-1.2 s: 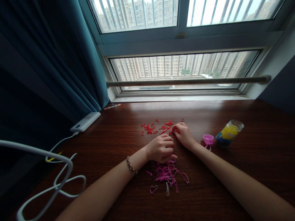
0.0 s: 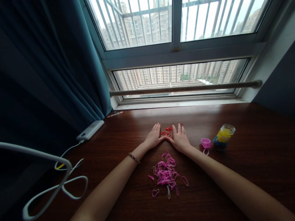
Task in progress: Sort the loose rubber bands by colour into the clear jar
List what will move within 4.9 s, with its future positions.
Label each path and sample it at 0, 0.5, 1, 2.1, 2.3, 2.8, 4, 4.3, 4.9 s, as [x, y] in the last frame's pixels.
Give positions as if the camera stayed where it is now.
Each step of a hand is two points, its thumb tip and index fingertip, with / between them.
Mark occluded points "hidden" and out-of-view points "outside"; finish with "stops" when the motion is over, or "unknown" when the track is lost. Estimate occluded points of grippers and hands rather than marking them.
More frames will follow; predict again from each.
left hand: [166, 137]/[162, 126] [159, 126]/[159, 123] [157, 136]/[156, 130] [159, 138]/[158, 136] [163, 133]/[163, 133] [168, 140]/[165, 124] [156, 139]/[162, 136] [153, 136]/[156, 132] [155, 138]/[157, 133]
right hand: [167, 137]/[174, 126] [173, 120]/[171, 120] [166, 138]/[166, 132] [172, 139]/[170, 137] [171, 131]/[168, 132] [173, 138]/[169, 139] [164, 135]/[161, 133] [169, 127]/[166, 126] [180, 167]/[173, 165]

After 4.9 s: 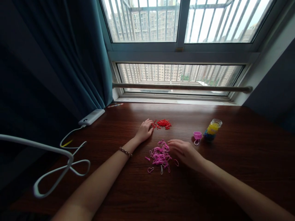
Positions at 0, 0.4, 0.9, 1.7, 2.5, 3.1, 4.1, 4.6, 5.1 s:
pink rubber bands: [161, 155] [161, 156] [160, 155] [164, 157] [160, 155] [162, 155] [167, 155] [170, 152] [170, 157]
clear jar: [212, 130] [212, 130] [212, 130] [216, 130] [191, 153] [187, 155] [181, 156] [183, 153] [183, 158]
left hand: [153, 128]/[155, 124] [154, 129]/[158, 125] [157, 131]/[161, 127] [167, 160]/[169, 153] [156, 169]/[162, 145] [163, 152]/[164, 149] [169, 150]/[168, 153] [169, 150]/[172, 145] [170, 153]/[170, 152]
right hand: [173, 149]/[167, 147] [176, 164]/[168, 162] [199, 139]/[199, 137] [209, 133]/[218, 128] [192, 158]/[188, 144] [191, 160]/[187, 146] [184, 161]/[179, 148] [186, 160]/[182, 147] [183, 164]/[180, 150]

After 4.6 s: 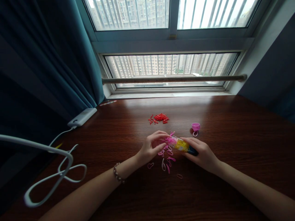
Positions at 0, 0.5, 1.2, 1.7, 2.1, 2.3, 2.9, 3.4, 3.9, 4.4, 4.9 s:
pink rubber bands: [169, 145] [169, 151] [169, 151] [171, 156] [168, 161] [168, 161] [161, 154] [166, 152] [171, 150] [167, 148] [166, 147]
clear jar: [183, 145] [182, 150] [182, 151] [184, 152] [182, 143] [172, 141] [135, 132] [140, 134] [147, 139] [148, 140] [149, 142]
left hand: [168, 144]/[171, 138] [169, 147]/[169, 146] [169, 147]/[169, 145] [170, 152]/[179, 151] [173, 151]/[172, 134] [172, 144]/[169, 132] [139, 135]/[135, 125] [143, 140]/[142, 129] [148, 143]/[149, 133] [147, 144]/[150, 134] [148, 146]/[151, 136]
right hand: [185, 152]/[181, 139] [183, 156]/[179, 143] [183, 157]/[179, 143] [183, 159]/[179, 144] [183, 152]/[183, 139] [174, 152]/[174, 137] [158, 176]/[150, 153] [166, 145]/[162, 146] [174, 151]/[168, 143] [168, 147]/[166, 148] [162, 140]/[161, 138]

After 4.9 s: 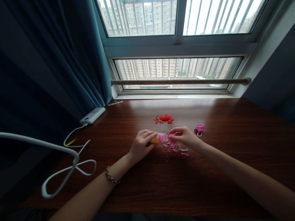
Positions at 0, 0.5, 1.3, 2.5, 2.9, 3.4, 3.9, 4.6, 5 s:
pink rubber bands: [173, 144] [170, 139] [169, 141] [165, 140] [165, 144] [167, 143] [167, 143] [175, 147] [179, 149]
clear jar: [157, 139] [156, 137] [157, 139] [154, 137] [155, 138] [153, 136] [146, 130] [148, 130] [153, 134]
left hand: [156, 143]/[158, 134] [155, 141]/[157, 132] [156, 143]/[160, 133] [155, 141]/[157, 131] [156, 144]/[159, 134] [155, 141]/[156, 131] [149, 134]/[147, 125] [150, 134]/[149, 126] [153, 138]/[153, 129]
right hand: [169, 138]/[168, 136] [169, 135]/[166, 131] [167, 135]/[168, 133] [170, 135]/[165, 130] [164, 140]/[162, 126] [170, 132]/[166, 123] [166, 137]/[164, 134] [168, 146]/[165, 146] [175, 145]/[173, 144]

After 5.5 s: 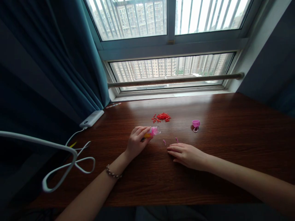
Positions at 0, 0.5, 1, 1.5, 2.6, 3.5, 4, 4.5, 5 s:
pink rubber bands: [178, 145] [182, 145] [185, 146] [183, 144] [172, 130] [164, 134] [164, 134] [181, 122] [180, 144]
clear jar: [151, 133] [150, 133] [152, 133] [154, 136] [162, 132] [160, 134] [161, 135] [181, 126] [201, 122]
left hand: [151, 137]/[151, 128] [151, 137]/[151, 128] [151, 138]/[152, 129] [153, 140]/[155, 131] [164, 136]/[164, 127] [163, 138]/[164, 129] [164, 138]/[162, 129] [170, 129]/[173, 121] [174, 130]/[176, 133]
right hand: [174, 160]/[167, 154] [170, 150]/[164, 145] [188, 148]/[183, 144] [183, 147]/[182, 145] [173, 130]/[171, 127] [166, 136]/[162, 135] [171, 131]/[168, 128] [182, 137]/[180, 124] [200, 130]/[201, 122]

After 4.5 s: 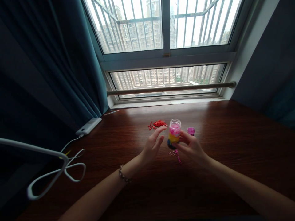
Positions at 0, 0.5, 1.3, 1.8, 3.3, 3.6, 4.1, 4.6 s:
pink rubber bands: [175, 131] [175, 153] [178, 156] [179, 162] [171, 135] [172, 136] [178, 140] [180, 138]
clear jar: [174, 134] [194, 131] [194, 132] [194, 131] [186, 140] stops
left hand: [163, 138]/[167, 130] [169, 139]/[171, 141] [177, 153]/[176, 154] [181, 164]/[180, 163] [171, 136]/[170, 135] [172, 137]/[171, 135] [174, 139]/[175, 138] [172, 136]/[175, 136]
right hand: [174, 146]/[173, 133] [192, 138]/[194, 130] [193, 137]/[194, 131] [193, 137]/[194, 130] [189, 147]/[185, 136] [189, 148]/[184, 137] stops

